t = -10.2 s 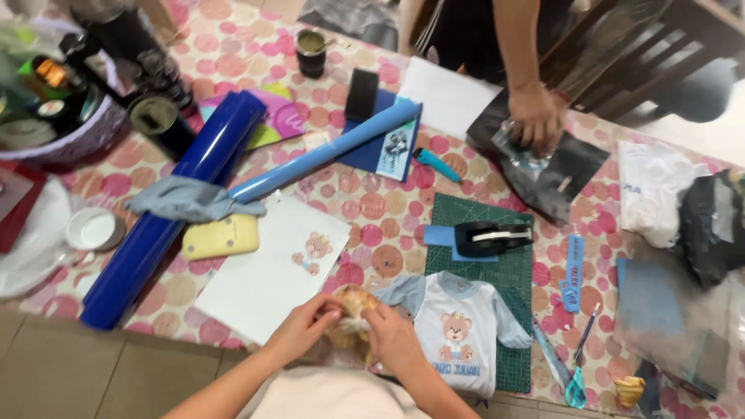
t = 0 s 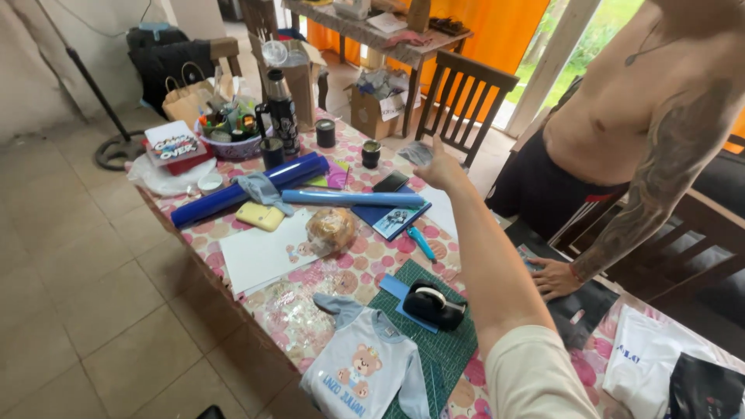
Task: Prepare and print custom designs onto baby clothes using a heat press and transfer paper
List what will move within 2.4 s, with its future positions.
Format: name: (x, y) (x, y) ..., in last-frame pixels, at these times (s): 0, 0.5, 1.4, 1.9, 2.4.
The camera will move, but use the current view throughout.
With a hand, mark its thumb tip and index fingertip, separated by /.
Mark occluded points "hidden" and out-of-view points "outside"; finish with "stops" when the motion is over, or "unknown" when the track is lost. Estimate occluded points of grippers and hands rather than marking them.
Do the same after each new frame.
baby onesie with bear print: (363, 363) (363, 363) (363, 363) (372, 365) (373, 379)
right hand: (407, 179)/(432, 141) (445, 223)/(444, 226) (417, 408)/(416, 406) (357, 407)/(360, 404) outside

